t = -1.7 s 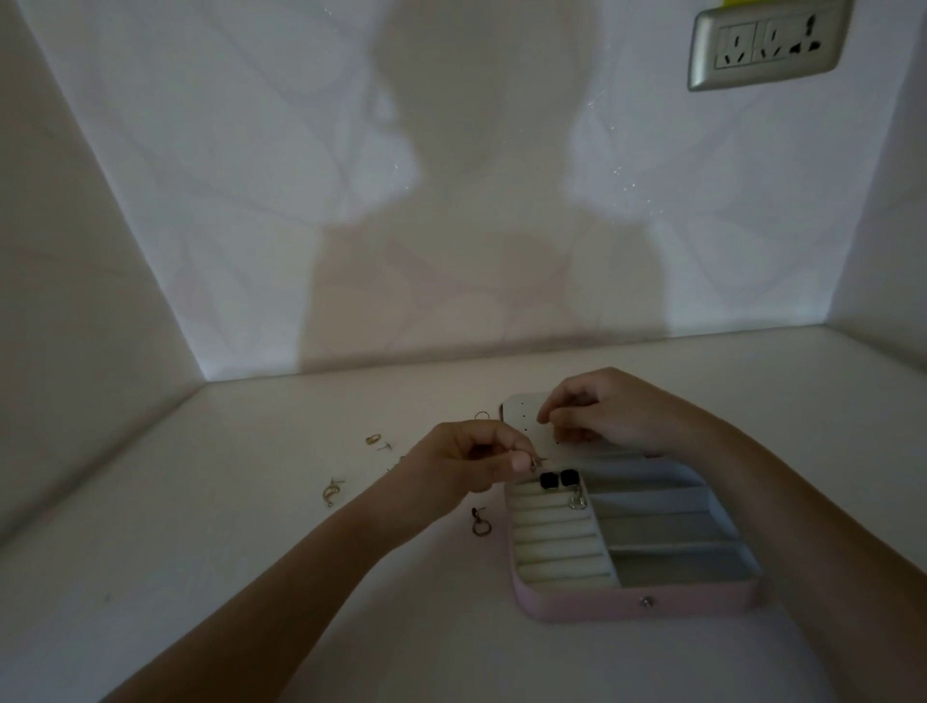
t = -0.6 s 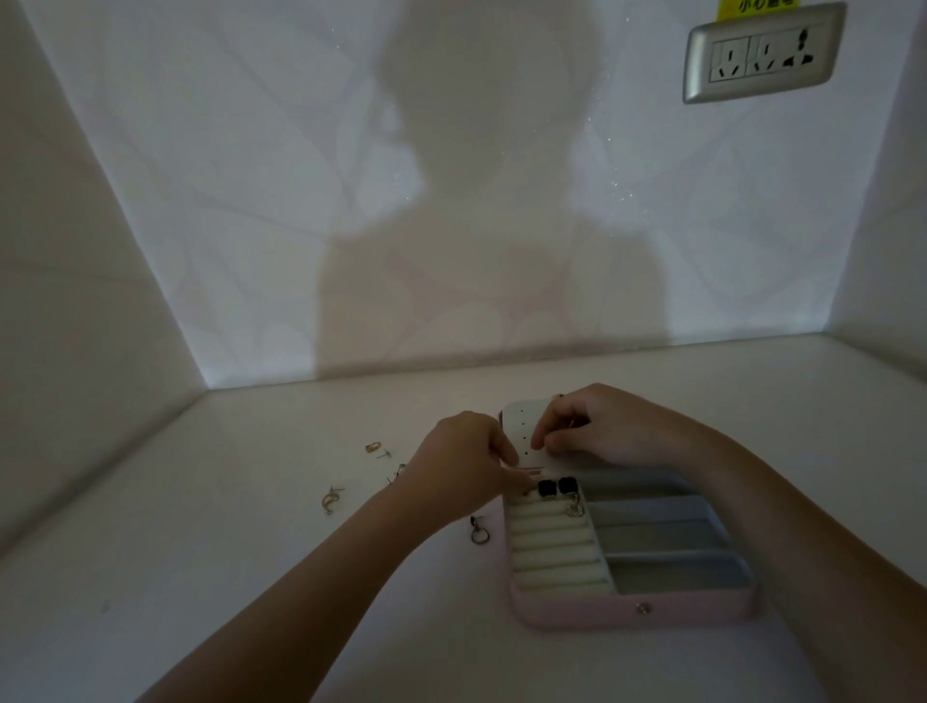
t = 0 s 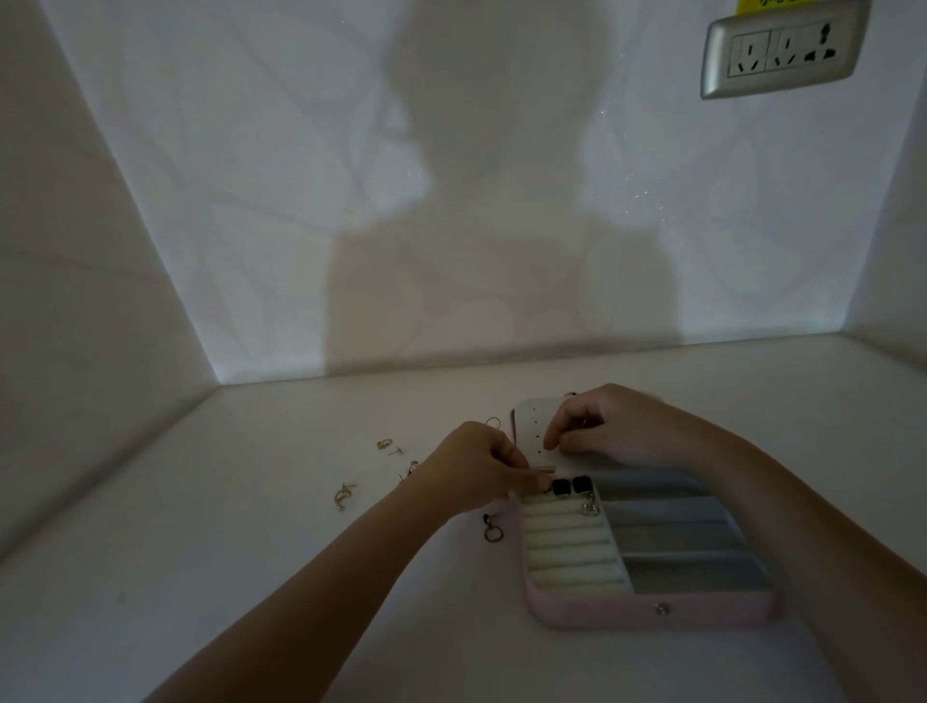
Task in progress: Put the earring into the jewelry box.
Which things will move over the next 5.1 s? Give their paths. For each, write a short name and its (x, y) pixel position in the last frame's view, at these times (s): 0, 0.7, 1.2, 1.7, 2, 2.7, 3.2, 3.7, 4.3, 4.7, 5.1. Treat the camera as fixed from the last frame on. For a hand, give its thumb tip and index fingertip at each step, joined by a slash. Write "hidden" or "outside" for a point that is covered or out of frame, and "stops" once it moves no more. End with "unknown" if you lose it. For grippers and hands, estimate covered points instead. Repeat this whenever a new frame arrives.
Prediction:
black clover stud earring: hidden hidden hidden (417, 476) (423, 434) (511, 415) (518, 397) (542, 442) (598, 531) stops
left hand: (557, 480)/(529, 480) (459, 395)/(445, 406) (408, 460)/(412, 457) (415, 470)/(419, 468) (420, 438)/(422, 438) (513, 428)/(512, 409) (516, 401)/(516, 406) (535, 434)/(535, 442) (596, 510)/(581, 508) (596, 515)/(567, 512) (598, 514)/(564, 512)
right hand: (552, 440)/(539, 448) (554, 419)/(541, 403) (556, 427)/(540, 418) (557, 427)/(540, 420) (557, 426)/(539, 419) (519, 420)/(512, 408) (523, 406)/(516, 393) (541, 405)/(538, 405) (559, 414)/(558, 422) (556, 418)/(552, 425) (556, 423)/(552, 428)

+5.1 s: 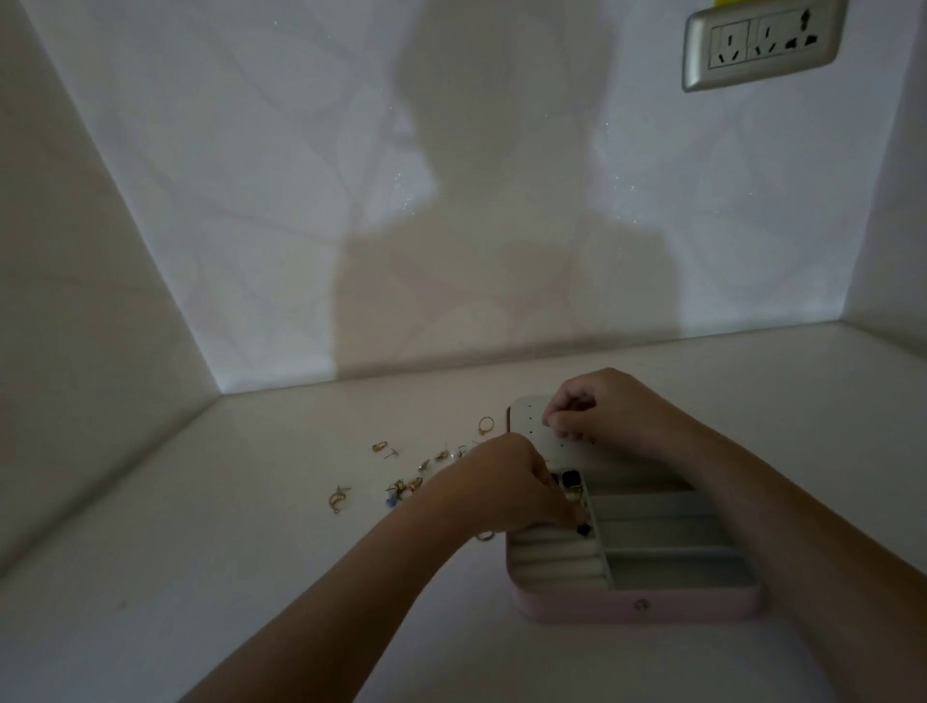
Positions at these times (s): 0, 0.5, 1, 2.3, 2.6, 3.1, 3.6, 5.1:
black clover stud earring: hidden hidden (439, 452) (509, 415) (518, 445) (561, 527) stops
left hand: (587, 509)/(554, 508) (463, 419)/(449, 429) (446, 448)/(442, 440) (506, 412)/(514, 420) (518, 437)/(527, 448) (563, 517)/(549, 533) (568, 506)/(541, 522) (405, 477)/(408, 468)
right hand: (547, 420)/(542, 425) (548, 418)/(529, 408) (538, 426)/(523, 414) (518, 415)/(506, 406) (528, 443)/(515, 430) (541, 420)/(541, 425) (544, 413)/(542, 419) (534, 432)/(523, 413)

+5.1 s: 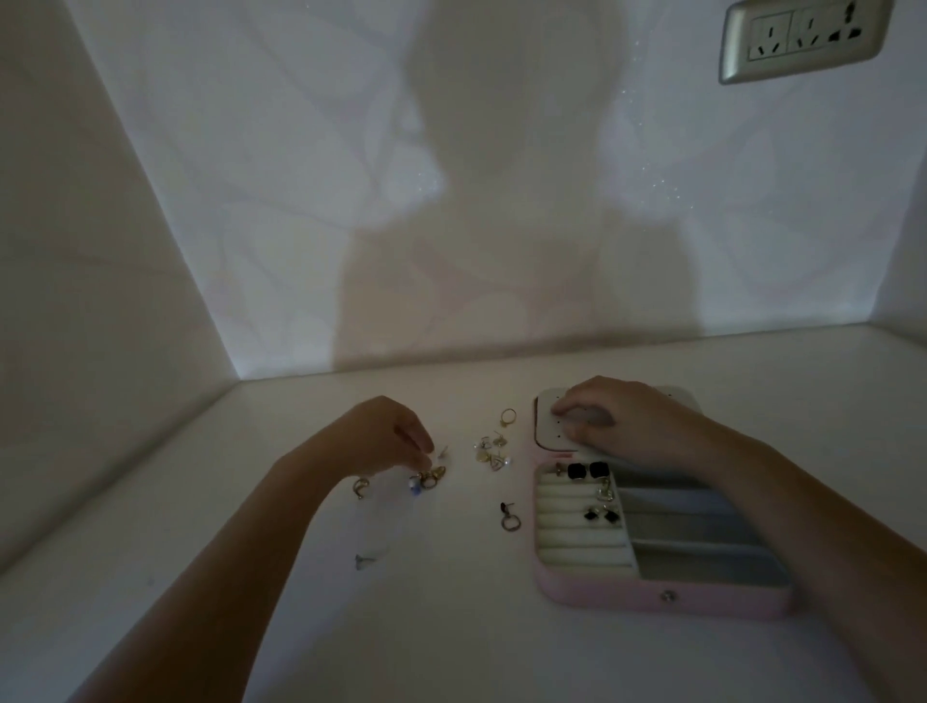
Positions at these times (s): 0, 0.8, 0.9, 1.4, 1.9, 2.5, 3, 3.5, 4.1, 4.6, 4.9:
triangle earring: hidden (443, 473) (447, 474) (457, 469) (532, 396) (542, 385) (550, 488) (555, 487) (546, 484) stops
left hand: (429, 466)/(432, 457) (443, 479)/(446, 465) (449, 482)/(454, 468) (464, 469)/(454, 463) (525, 394)/(540, 406) (536, 397)/(542, 387) (554, 473)/(566, 464) (562, 471)/(563, 463) (561, 471)/(557, 464) (420, 435)/(424, 431) (499, 458)/(495, 446)
right hand: (560, 425)/(547, 406) (557, 424)/(544, 405) (558, 425)/(545, 405) (558, 427)/(545, 406) (534, 406)/(534, 390) (545, 398)/(546, 379) (571, 397)/(564, 398) (580, 408)/(581, 391) (579, 408)/(579, 390) (583, 394)/(604, 379) (570, 406)/(589, 384)

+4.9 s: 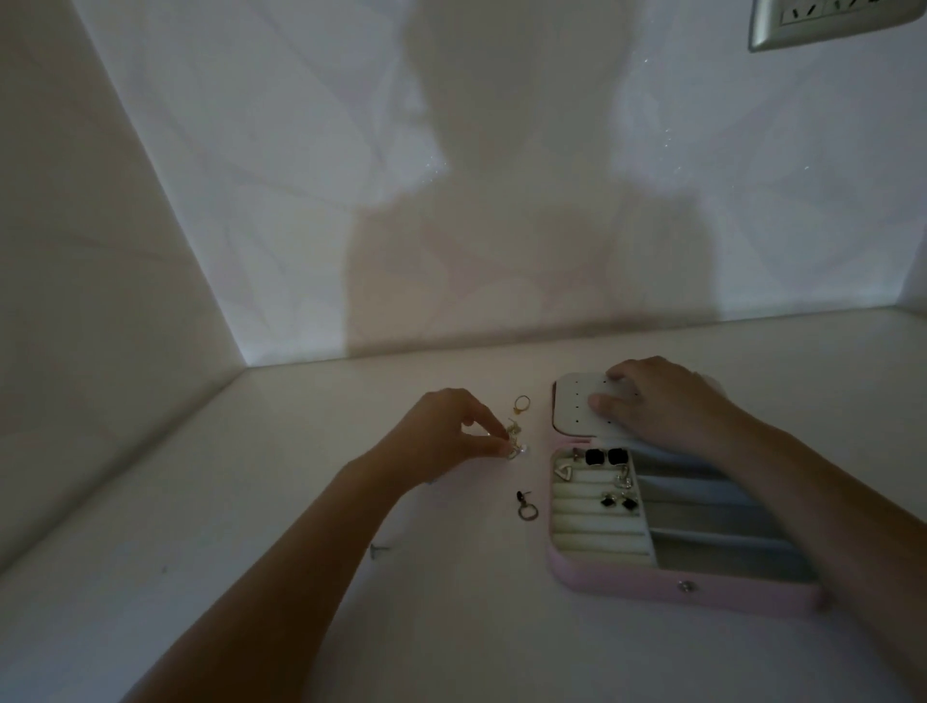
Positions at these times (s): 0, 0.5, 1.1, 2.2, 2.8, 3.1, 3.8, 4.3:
triangle earring: (511, 451) (516, 443) (586, 446) (586, 474) stops
curved gold earring: (373, 475) (373, 475) (373, 475) (373, 475) (373, 475) (373, 476) (467, 432) (552, 392)
left hand: (515, 446)/(510, 434) (516, 443)/(512, 438) (586, 448)/(588, 441) (593, 459)/(585, 448) (404, 434)/(401, 432) (383, 473)/(372, 467) (431, 422)/(429, 402) (550, 386)/(544, 378)
right hand: (588, 393)/(606, 370) (585, 399)/(601, 374) (583, 385)/(589, 368) (586, 394)/(589, 374) (583, 396)/(586, 379) (582, 398)/(585, 381) (583, 379)/(576, 364) (545, 409)/(558, 394)

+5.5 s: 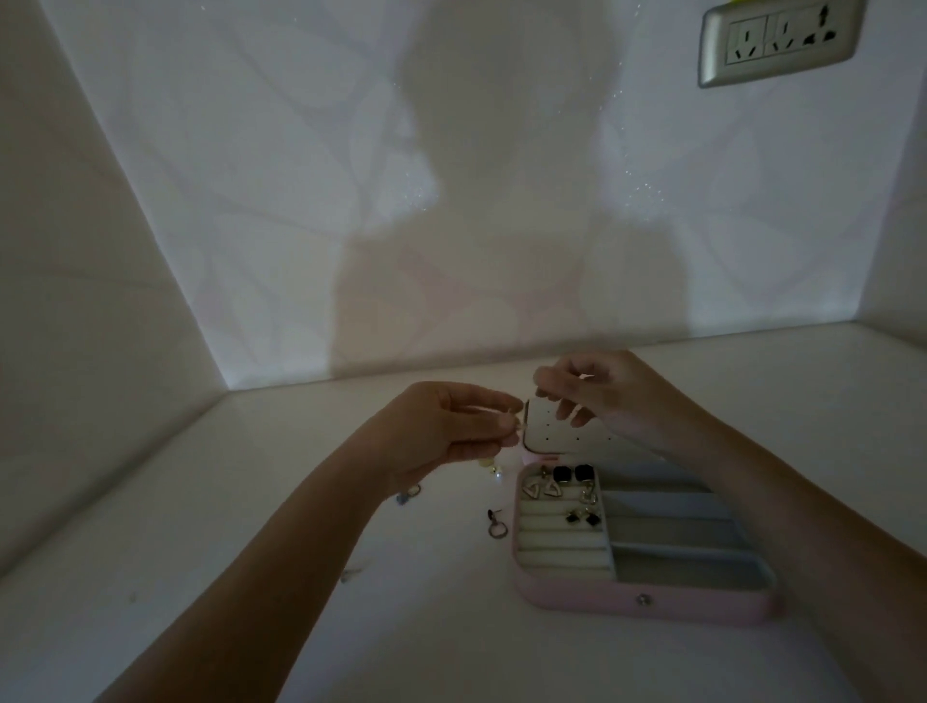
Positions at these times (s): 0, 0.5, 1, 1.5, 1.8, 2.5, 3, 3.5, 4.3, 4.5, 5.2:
curved gold earring: (514, 419) (526, 497) (526, 504) (524, 502) (523, 510) (523, 518) (523, 519) (507, 506) (533, 521) stops
pink jewelry box: (633, 525) (633, 525) (633, 525) (633, 525) (633, 525) (633, 525) (633, 525) (612, 522) (642, 531) stops
left hand: (509, 426)/(521, 410) (533, 488)/(530, 481) (529, 494)/(535, 487) (530, 486)/(526, 488) (531, 502)/(530, 492) (537, 479)/(529, 465) (542, 490)/(535, 482) (517, 492)/(510, 487) (418, 425)/(428, 424) (418, 435)/(430, 413) (488, 445)/(499, 442)
right hand: (537, 374)/(536, 397) (532, 423)/(547, 427) (533, 427)/(545, 430) (536, 426)/(545, 430) (538, 426)/(542, 428) (544, 426)/(542, 431) (545, 426)/(542, 428) (545, 427)/(544, 428) (551, 426)/(547, 419) stops

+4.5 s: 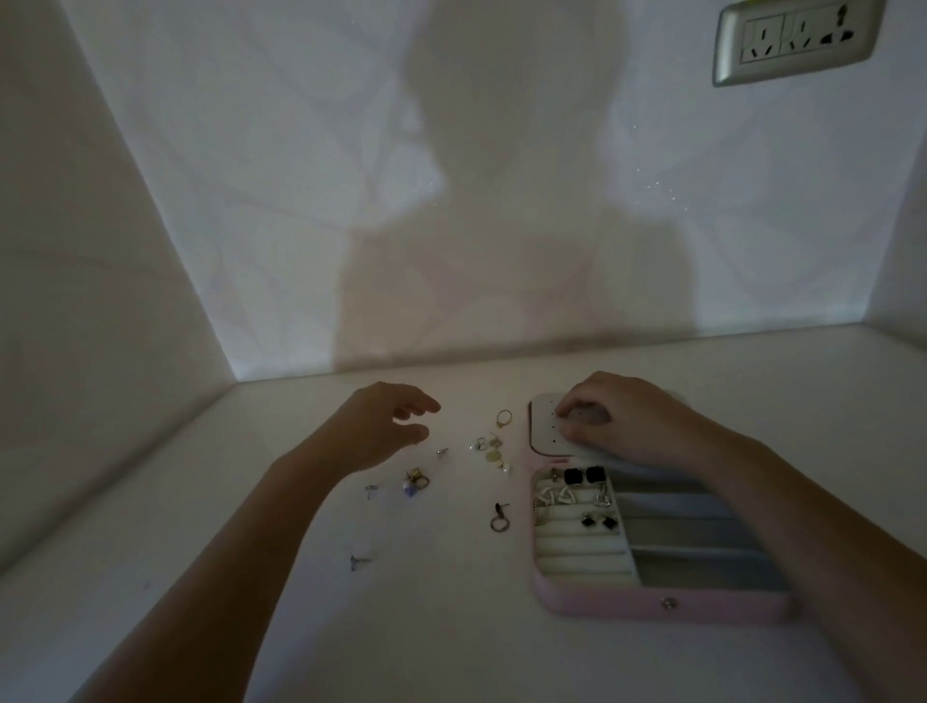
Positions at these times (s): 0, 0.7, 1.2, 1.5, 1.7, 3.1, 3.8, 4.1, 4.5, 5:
round black and gold earring: (494, 455) (494, 456) (494, 455) (504, 411) (521, 381) (544, 405) (617, 540) (608, 535) (607, 535) (597, 538)
left hand: (426, 429)/(439, 407) (495, 440)/(506, 437) (500, 451)/(502, 446) (500, 403)/(503, 406) (520, 384)/(531, 387) (545, 411)/(547, 415) (620, 513)/(620, 529) (610, 510)/(610, 524) (610, 511)/(607, 525) (602, 526)/(566, 527)
right hand: (556, 426)/(551, 413) (555, 425)/(549, 411) (556, 424)/(551, 411) (557, 408)/(546, 396) (534, 410)/(526, 384) (555, 389)/(530, 358) (554, 427)/(552, 412) (562, 424)/(555, 420) stops

